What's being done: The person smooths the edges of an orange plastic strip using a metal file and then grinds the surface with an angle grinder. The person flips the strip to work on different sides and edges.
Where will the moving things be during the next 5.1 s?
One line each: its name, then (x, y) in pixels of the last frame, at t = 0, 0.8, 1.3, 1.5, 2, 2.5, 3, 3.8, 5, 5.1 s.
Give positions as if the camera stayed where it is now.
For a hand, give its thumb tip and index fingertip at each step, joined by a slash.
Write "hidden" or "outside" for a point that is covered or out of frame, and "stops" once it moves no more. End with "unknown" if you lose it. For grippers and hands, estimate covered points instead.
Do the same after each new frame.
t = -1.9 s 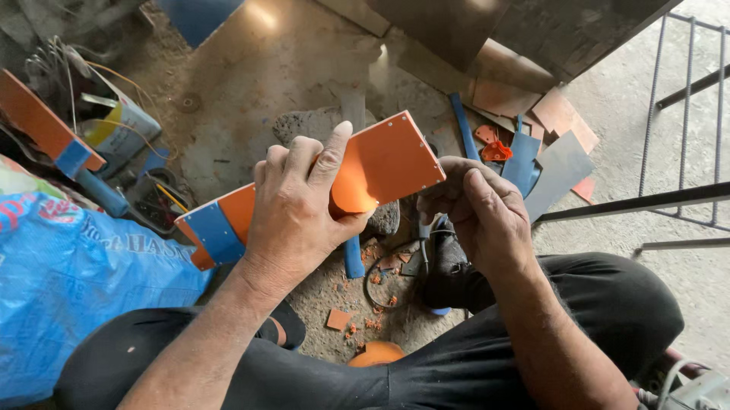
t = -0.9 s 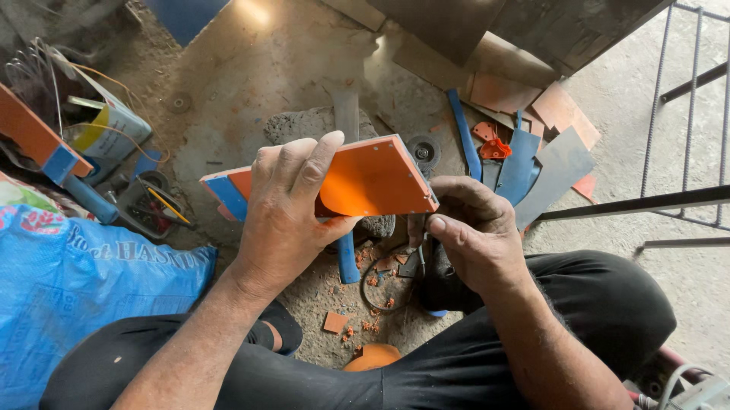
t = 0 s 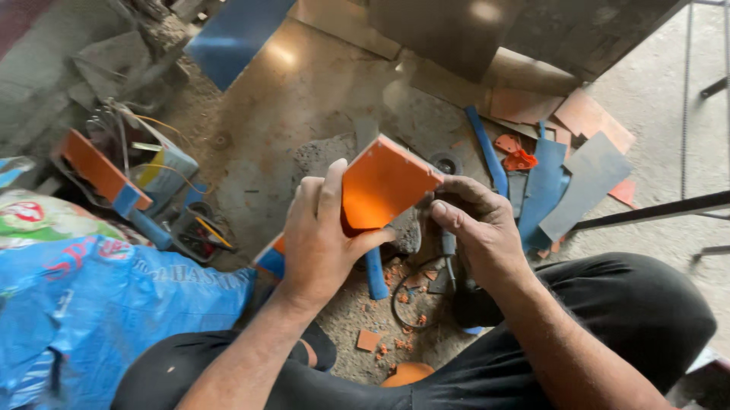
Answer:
orange plastic sheath with blue band: (356, 199) (336, 195) (307, 173) (303, 166) (272, 156) (272, 161) (263, 170) (254, 158) (281, 205) (286, 215)
long steel blade with blue handle: (366, 137) (366, 137) (366, 137) (366, 137) (366, 137) (366, 137) (366, 137) (366, 137) (374, 177) (355, 175)
left hand: (390, 233)/(342, 158) (318, 164)/(319, 151) (269, 154)/(267, 133) (263, 153)/(257, 129) (219, 152)/(230, 122) (202, 156)/(274, 127) (196, 159)/(254, 130) (190, 172)/(274, 143) (315, 211)/(305, 194) (317, 213)/(310, 201)
right hand: (437, 209)/(428, 184) (373, 260)/(362, 247) (377, 256)/(367, 243) (382, 247)/(372, 238) (399, 229)/(386, 214) (410, 214)/(376, 213) (406, 226)/(371, 221) (400, 223)/(380, 225) (383, 239)/(394, 220) (378, 247)/(384, 227)

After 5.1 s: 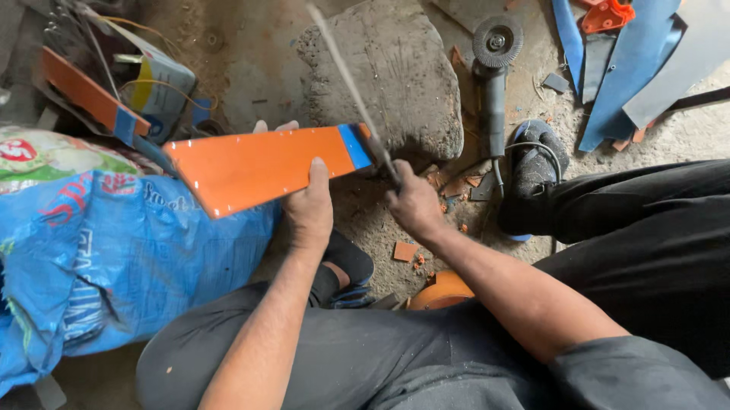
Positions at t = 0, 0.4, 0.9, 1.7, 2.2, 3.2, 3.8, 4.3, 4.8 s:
orange plastic sheath with blue band: (274, 164) (268, 174) (264, 168) (264, 163) (264, 170) (161, 161) (162, 170) (127, 167) (204, 122)
long steel blade with blue handle: (359, 105) (340, 111) (338, 112) (338, 108) (343, 114) (368, 105) (369, 99) (378, 114) (358, 125)
left hand: (313, 159)/(303, 143) (313, 166)/(305, 153) (309, 164)/(295, 148) (309, 163)/(295, 149) (310, 164)/(295, 147) (155, 165)/(132, 101) (149, 175)/(129, 106) (162, 176)/(157, 117) (221, 112)/(211, 92)
right hand: (390, 190)/(397, 165) (387, 190)/(396, 175) (386, 192)/(393, 176) (387, 191)/(394, 177) (388, 194)/(395, 182) (393, 183)/(414, 157) (397, 187)/(416, 163) (399, 188)/(418, 165) (390, 194)/(391, 185)

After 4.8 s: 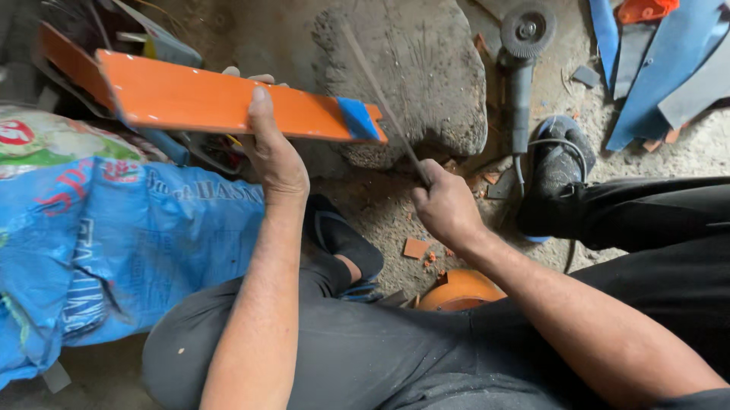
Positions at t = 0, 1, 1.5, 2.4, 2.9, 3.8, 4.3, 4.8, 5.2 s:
orange plastic sheath with blue band: (240, 105) (109, 119) (86, 131) (87, 148) (88, 138) (264, 105) (258, 102) stops
long steel blade with blue handle: (390, 114) (488, 121) (471, 121) (430, 128) (423, 139) (362, 120) (345, 115) (351, 120) (348, 114)
left hand: (257, 94)/(246, 73) outside/(92, 27) outside/(86, 35) outside/(122, 79) outside/(111, 74) (293, 102)/(288, 87) (291, 101)/(269, 83) (291, 103)/(273, 85) (293, 102)/(291, 87)
right hand: (420, 187)/(422, 177) (471, 172)/(439, 187) (455, 195)/(430, 204) (430, 218)/(407, 221) (425, 220)/(403, 226) (412, 196)/(417, 190) (419, 186)/(422, 183) stops

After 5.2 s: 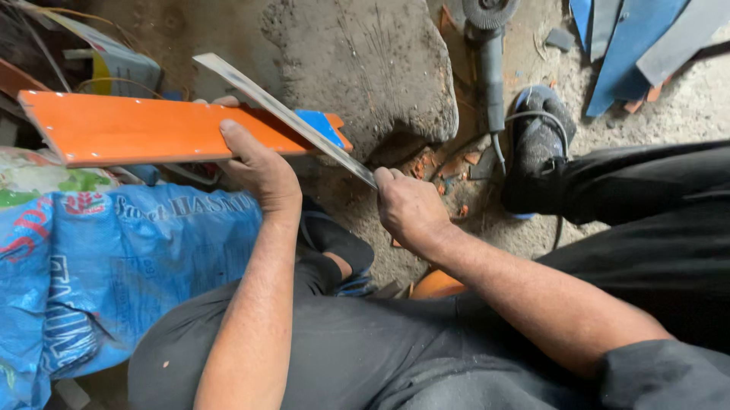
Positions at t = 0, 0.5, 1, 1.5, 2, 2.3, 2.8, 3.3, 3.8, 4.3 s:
orange plastic sheath with blue band: (188, 131) (192, 142) (149, 134) (71, 172) (90, 183) (73, 185) outside (221, 157) (254, 167) (249, 161)
long steel blade with blue handle: (297, 125) (305, 132) (401, 115) (404, 119) (395, 123) (389, 126) (386, 120) (324, 106) (304, 112) (308, 110)
left hand: (228, 127)/(226, 109) (230, 133)/(216, 112) (119, 145)/(158, 94) outside/(60, 103) outside/(52, 105) outside/(53, 105) outside/(34, 127) (271, 137)/(259, 126) (311, 141)/(304, 140) (310, 136)/(306, 138)
right hand: (387, 193)/(388, 189) (390, 194)/(391, 189) (407, 167)/(410, 169) (407, 167)/(413, 182) (401, 174)/(408, 189) (398, 178)/(405, 194) (400, 181)/(404, 188) (377, 189)/(379, 182) (368, 185)/(373, 174) (366, 180)/(371, 173)

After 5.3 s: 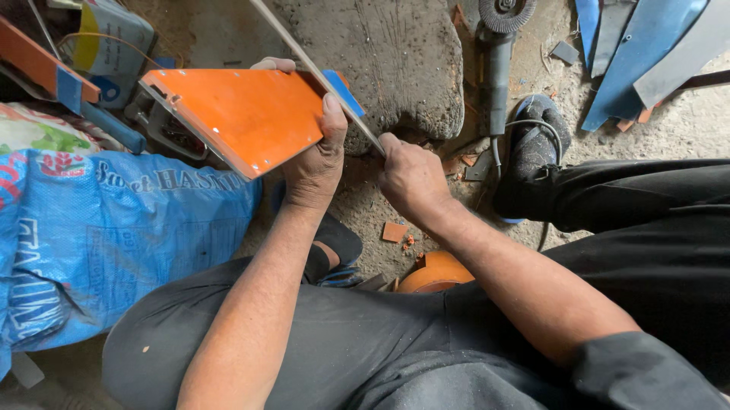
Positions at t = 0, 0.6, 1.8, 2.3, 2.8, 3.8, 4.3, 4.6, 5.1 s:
orange plastic sheath with blue band: (255, 114) (267, 115) (251, 119) (158, 77) outside outside outside (100, 128) (344, 159)
long steel blade with blue handle: (323, 80) (323, 80) (336, 97) (356, 131) (265, 168) hidden hidden hidden (215, 220)
angle grinder: (498, 57) (498, 57) (498, 57) (498, 57) (498, 57) (504, 44) (483, 56) outside hidden
left hand: (335, 102)/(327, 100) (342, 103)/(332, 100) (326, 98)/(319, 93) (204, 74)/(183, 54) outside outside outside outside/(112, 29) (347, 110)/(366, 106)
right hand: (388, 162)/(388, 154) (392, 162)/(389, 153) (394, 162)/(392, 156) (386, 149)/(389, 155) (350, 193)/(361, 167) (493, 50)/(549, 43) (460, 65)/(462, 70) outside outside

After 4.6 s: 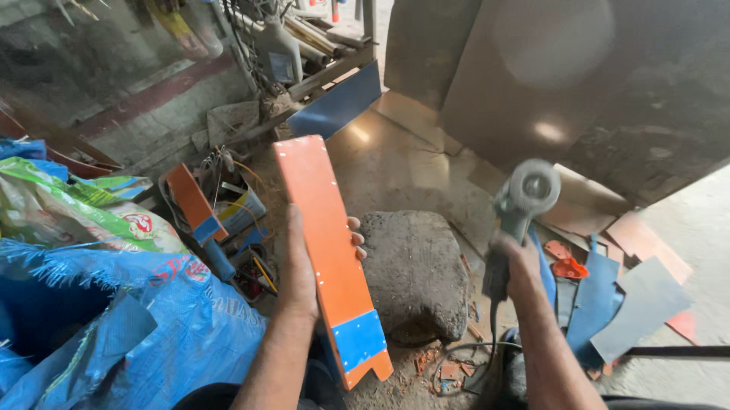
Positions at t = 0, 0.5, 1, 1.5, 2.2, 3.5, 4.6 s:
orange plastic sheath with blue band: (331, 256) (418, 305) (497, 324) (411, 269) (293, 227) (302, 284) (308, 290)
angle grinder: (513, 225) (602, 232) (590, 288) (603, 259) (576, 310) (503, 342) (501, 341)
left hand: (289, 211)/(350, 225) (428, 277)/(434, 280) (523, 395)/(504, 317) (431, 289)/(437, 262) (260, 261)/(324, 226) (251, 321)/(317, 256) (287, 343)/(338, 270)
right hand: (501, 239)/(501, 237) (593, 213)/(576, 209) (578, 280)/(533, 238) (586, 240)/(587, 216) (529, 333)/(567, 271) (488, 402)/(520, 316) (484, 399)/(519, 311)

